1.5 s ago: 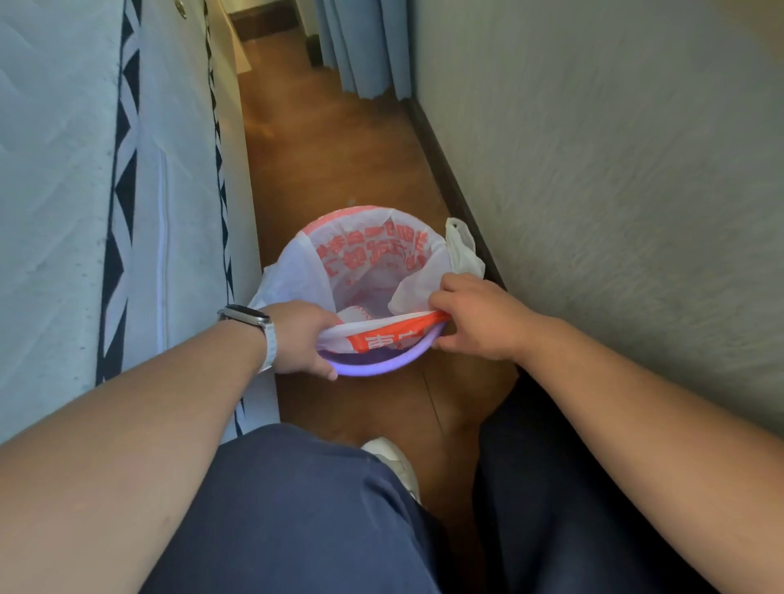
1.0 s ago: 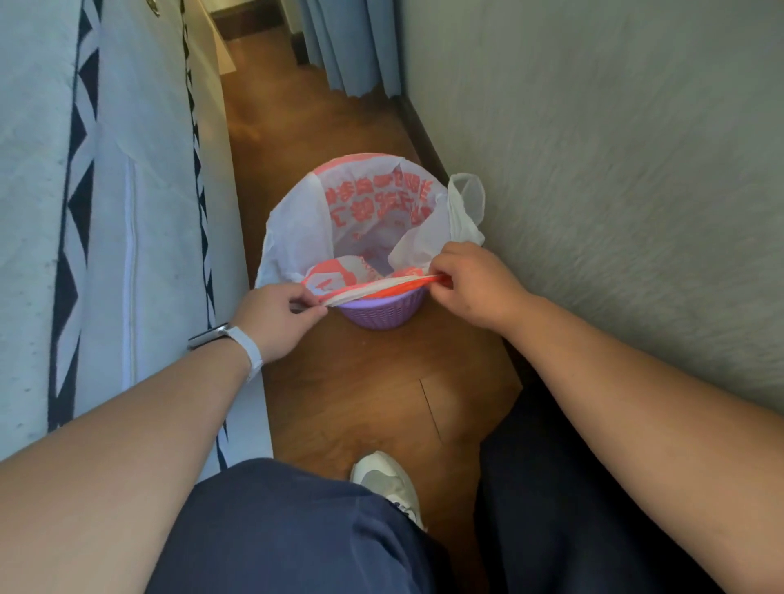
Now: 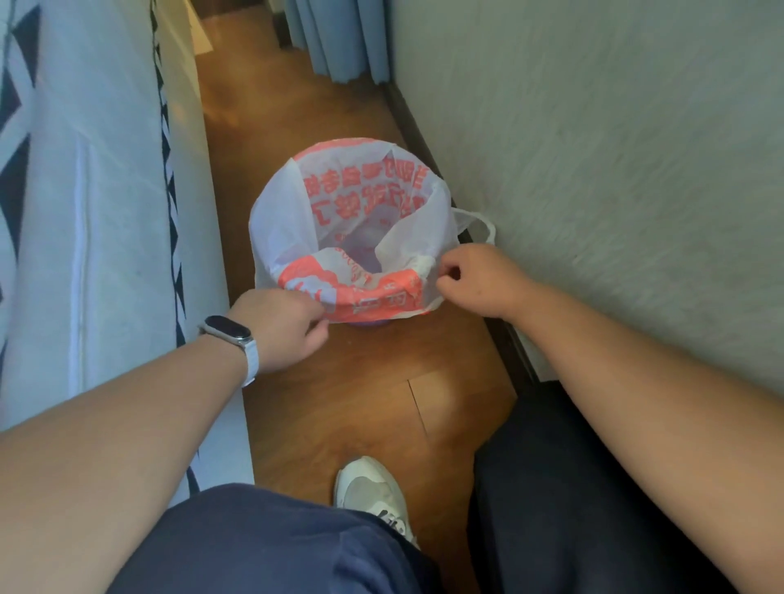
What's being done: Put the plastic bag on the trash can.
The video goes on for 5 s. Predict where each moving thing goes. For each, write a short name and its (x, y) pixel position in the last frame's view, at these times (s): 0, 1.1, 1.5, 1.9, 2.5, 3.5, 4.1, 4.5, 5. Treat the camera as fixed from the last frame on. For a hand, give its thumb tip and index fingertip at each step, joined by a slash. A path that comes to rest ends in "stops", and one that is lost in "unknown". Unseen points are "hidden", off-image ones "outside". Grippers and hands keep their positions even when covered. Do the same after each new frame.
white plastic bag with red print: (355, 230) (367, 181) (365, 139) (358, 123) (380, 124) (376, 148) (384, 144) (386, 123) (383, 144)
purple perforated trash can: (364, 260) (362, 282) (343, 255) (330, 237) (365, 247) (354, 269) (367, 264) (373, 277) (370, 263)
left hand: (330, 317)/(312, 329) (343, 218)/(355, 209) (349, 142)/(351, 135) (326, 98)/(313, 117) (328, 89)/(319, 112) (359, 115)/(336, 126) (346, 105)/(336, 97) (373, 122)/(366, 111) (338, 91)/(330, 115)
right hand: (442, 280)/(445, 289) (384, 214)/(397, 201) (369, 141)/(398, 156) (385, 121)/(394, 107) (420, 112)/(435, 92) (400, 128)/(416, 121) (438, 119)/(447, 112) (392, 126)/(413, 117) (440, 120)/(448, 106)

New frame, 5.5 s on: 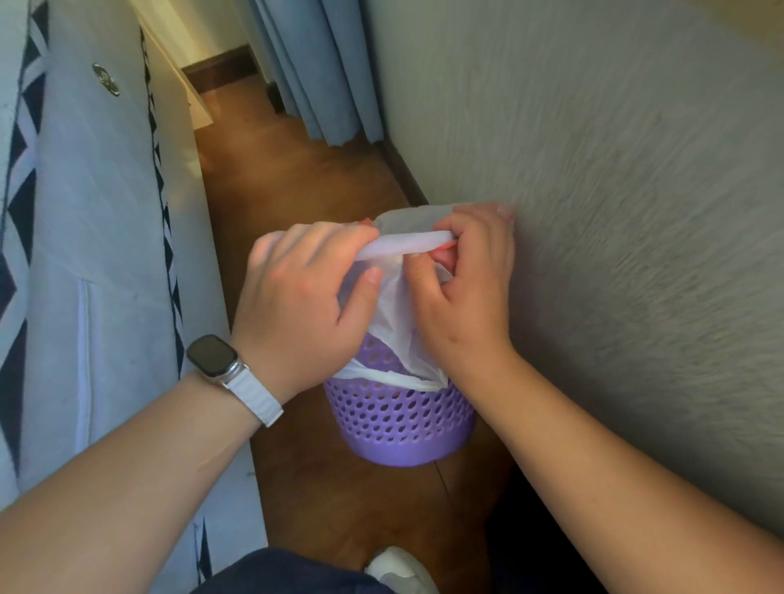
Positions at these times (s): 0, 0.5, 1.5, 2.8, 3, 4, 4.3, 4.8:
white plastic bag with red print: (392, 263) (376, 279) (379, 255) (386, 246) (386, 245) (395, 251) (384, 249) (392, 238)
purple perforated trash can: (394, 398) (373, 406) (377, 383) (371, 358) (374, 353) (380, 369) (369, 361) (390, 357)
left hand: (371, 262)/(372, 234) (340, 250)/(338, 261) (367, 251)/(356, 256) (340, 244)/(330, 254) (347, 245)/(332, 254) (379, 256)/(365, 248) (341, 247)/(325, 260) (346, 239)/(328, 254)
right hand: (420, 247)/(437, 236) (403, 257)/(413, 230) (394, 255)/(413, 243) (436, 239)/(435, 218) (448, 229)/(438, 221) (411, 256)/(426, 241) (402, 258)/(419, 229) (438, 241)/(440, 225)

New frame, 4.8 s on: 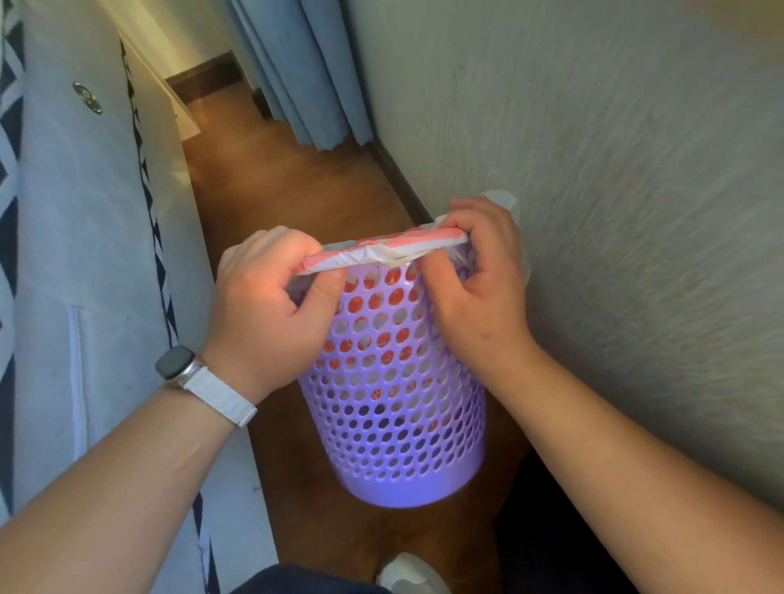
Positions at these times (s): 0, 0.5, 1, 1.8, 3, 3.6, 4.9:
white plastic bag with red print: (382, 250) (367, 254) (381, 241) (385, 240) (372, 245) (369, 250) (361, 254)
purple perforated trash can: (387, 371) (360, 369) (384, 365) (376, 363) (362, 370) (376, 379) (365, 381)
left hand: (335, 255)/(318, 270) (339, 256)/(316, 268) (342, 253)/(322, 252) (318, 246)/(310, 255) (320, 248)/(307, 266) (358, 262)/(344, 258) (344, 268)/(343, 227)
right hand: (430, 250)/(431, 233) (378, 260)/(387, 240) (412, 236)/(424, 231) (430, 231)/(431, 216) (398, 245)/(391, 223) (372, 255)/(391, 247) (368, 255)/(391, 250)

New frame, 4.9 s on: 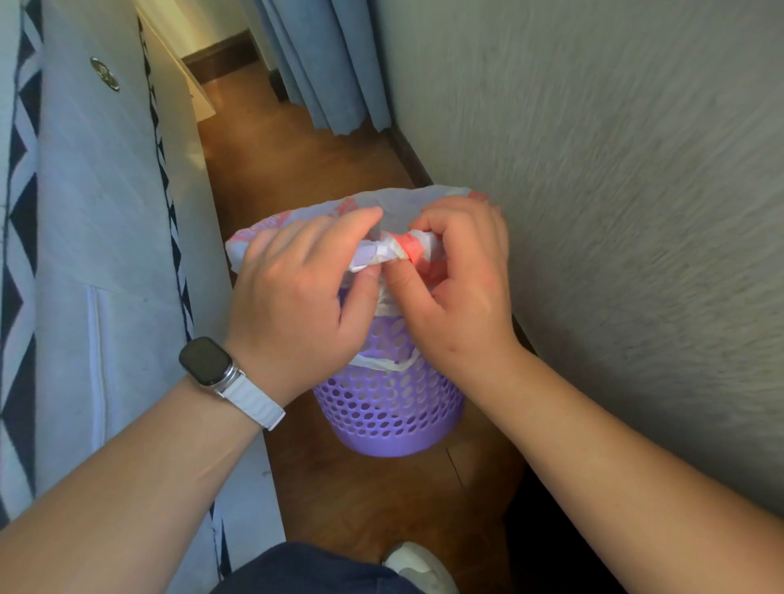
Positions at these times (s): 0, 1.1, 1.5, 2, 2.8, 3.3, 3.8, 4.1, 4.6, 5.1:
white plastic bag with red print: (386, 242) (388, 246) (392, 242) (403, 250) (411, 257) (390, 251) (407, 244) (403, 247) (413, 254) (413, 250)
purple perforated trash can: (386, 374) (394, 364) (403, 351) (406, 366) (416, 364) (390, 358) (412, 356) (401, 360) (398, 364) (409, 366)
left hand: (368, 256)/(369, 213) (375, 248)/(365, 234) (348, 240)/(340, 252) (383, 260)/(376, 240) (383, 272)/(372, 263) (361, 258)/(351, 256) (365, 253)/(356, 251) (386, 263)/(382, 240) (352, 247)/(352, 254) (394, 272)/(390, 235)
right hand: (393, 244)/(417, 239) (396, 244)/(424, 234) (433, 238)/(443, 198) (412, 249)/(426, 236) (440, 249)/(452, 234) (409, 254)/(433, 222) (452, 237)/(463, 222) (413, 251)/(437, 239) (441, 244)/(458, 208) (423, 247)/(454, 224)

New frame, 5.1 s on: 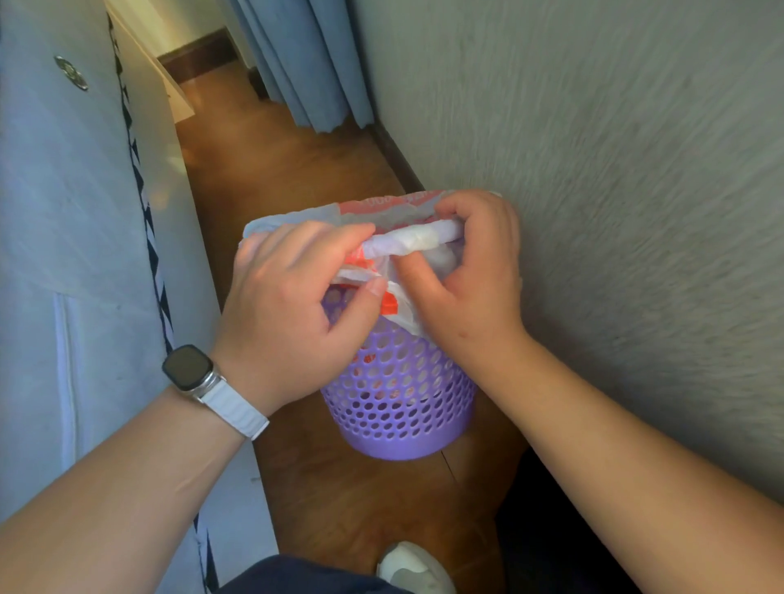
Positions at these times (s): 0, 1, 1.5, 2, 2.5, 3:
white plastic bag with red print: (392, 245) (390, 269) (376, 279) (365, 287) (353, 297) (337, 292)
purple perforated trash can: (392, 365) (388, 377) (383, 378) (377, 399) (379, 317) (355, 316)
left hand: (372, 268)/(368, 231) (335, 249)/(333, 263) (342, 298)/(334, 301) (351, 349)/(352, 346) (371, 396)/(373, 378) (319, 397)/(330, 369)
right hand: (403, 242)/(434, 217) (418, 244)/(434, 226) (411, 283)/(416, 255) (414, 335)/(417, 332) (419, 369)/(417, 362) (393, 414)/(389, 375)

